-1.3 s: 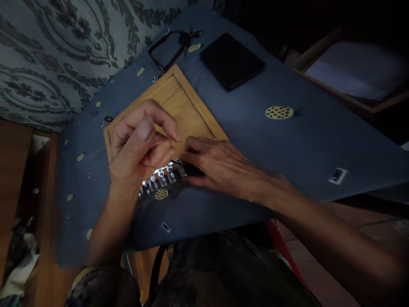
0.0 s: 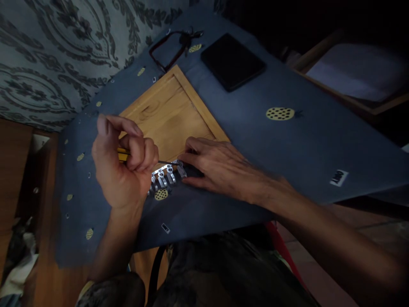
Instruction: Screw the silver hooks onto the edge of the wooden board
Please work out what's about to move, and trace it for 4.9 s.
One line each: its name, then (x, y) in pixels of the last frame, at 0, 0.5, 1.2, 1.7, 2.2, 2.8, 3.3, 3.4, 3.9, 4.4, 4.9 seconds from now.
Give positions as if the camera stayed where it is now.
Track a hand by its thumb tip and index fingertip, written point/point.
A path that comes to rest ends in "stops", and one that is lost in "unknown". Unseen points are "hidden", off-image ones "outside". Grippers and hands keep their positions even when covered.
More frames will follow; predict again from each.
yellow and black screwdriver: (128, 156) (130, 159) (130, 162) (129, 163) (127, 159) (127, 161) (129, 165) (130, 166) (134, 162) (133, 163) (141, 161)
left hand: (104, 106)/(137, 139) (112, 112)/(140, 145) (106, 116)/(141, 147) (93, 120)/(140, 149) (93, 115)/(134, 144) (82, 112)/(130, 151) (116, 120)/(138, 149) (124, 124)/(138, 143) (113, 125)/(140, 136) (122, 118)/(139, 134) (121, 111)/(140, 123)

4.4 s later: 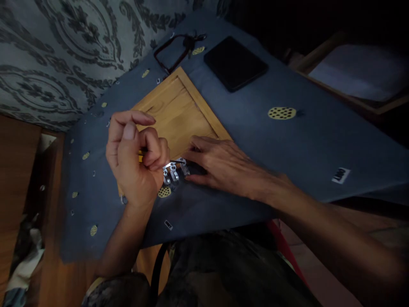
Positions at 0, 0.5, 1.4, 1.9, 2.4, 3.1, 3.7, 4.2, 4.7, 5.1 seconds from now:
yellow and black screwdriver: (142, 156) (149, 155) (132, 152) (97, 175) (173, 158) (225, 170) (213, 163) (195, 150) (184, 147) (176, 145)
left hand: (133, 114)/(149, 129) (132, 108)/(149, 120) (76, 106)/(124, 130) (73, 137)/(97, 154) (82, 143)/(111, 142) (187, 175)/(178, 162) (186, 173)/(179, 163) stops
right hand: (188, 175)/(186, 164) (188, 174)/(186, 164) (188, 175)/(186, 164) (180, 177)/(173, 155) (171, 170)/(158, 161) (201, 178)/(198, 165) (199, 167)/(189, 154) (189, 157)/(177, 144) (178, 152)/(170, 149) (166, 156)/(162, 152)

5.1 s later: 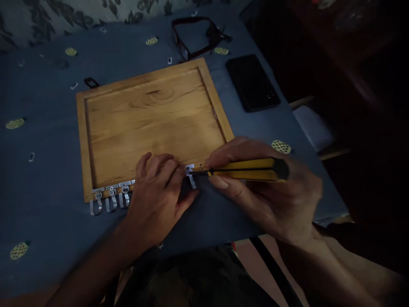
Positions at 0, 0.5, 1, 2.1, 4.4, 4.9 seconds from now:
right hand: (205, 175)/(211, 173) (201, 182)/(219, 179) unknown

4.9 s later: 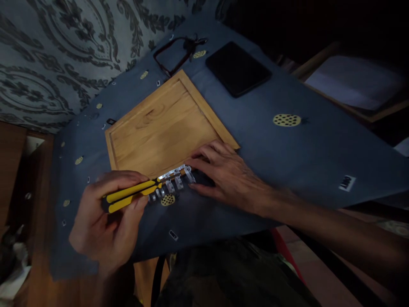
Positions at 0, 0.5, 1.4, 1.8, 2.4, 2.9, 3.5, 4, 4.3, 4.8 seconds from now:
yellow and black screwdriver: hidden (149, 183) (154, 173) (155, 168) (156, 161) (156, 161) (160, 163) (166, 158) (169, 156) (170, 155)

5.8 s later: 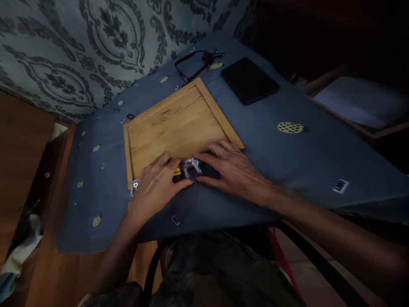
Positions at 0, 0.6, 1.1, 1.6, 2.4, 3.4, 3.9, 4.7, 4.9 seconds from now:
yellow and black screwdriver: (176, 171) (177, 172) (164, 165) (147, 154) (179, 144) (188, 142) (193, 141) (167, 141) (166, 148)
left hand: (189, 179)/(181, 165) (190, 178)/(183, 167) (183, 170)/(176, 155) (156, 132)/(163, 159) (150, 105)/(167, 146) (185, 113)/(181, 149) (192, 81)/(186, 145) (151, 84)/(158, 150) (149, 99)/(157, 153)

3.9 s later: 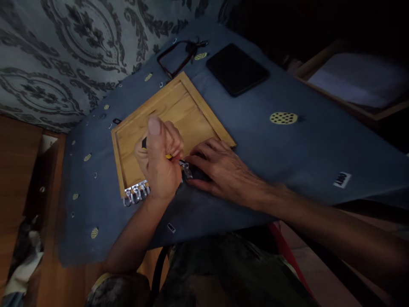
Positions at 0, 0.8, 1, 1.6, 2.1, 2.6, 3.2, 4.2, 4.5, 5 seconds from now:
yellow and black screwdriver: (165, 154) (137, 157) (139, 162) (150, 161) (153, 162) (160, 154) (165, 151) (161, 150) (151, 154) (114, 176)
left hand: (144, 88)/(163, 156) (99, 95)/(132, 165) (105, 112)/(133, 168) (100, 119)/(143, 166) (110, 119)/(146, 164) (140, 100)/(151, 158) (176, 109)/(165, 148) (161, 113)/(168, 138) (133, 109)/(148, 140) (102, 141)/(110, 163)
right hand: (190, 178)/(185, 165) (189, 178)/(184, 163) (189, 178)/(185, 163) (189, 178)/(186, 164) (189, 178)/(186, 163) (190, 177)/(186, 163) (190, 178)/(186, 163) (189, 179)/(187, 165) (191, 178)/(185, 163) (196, 197)/(192, 197)

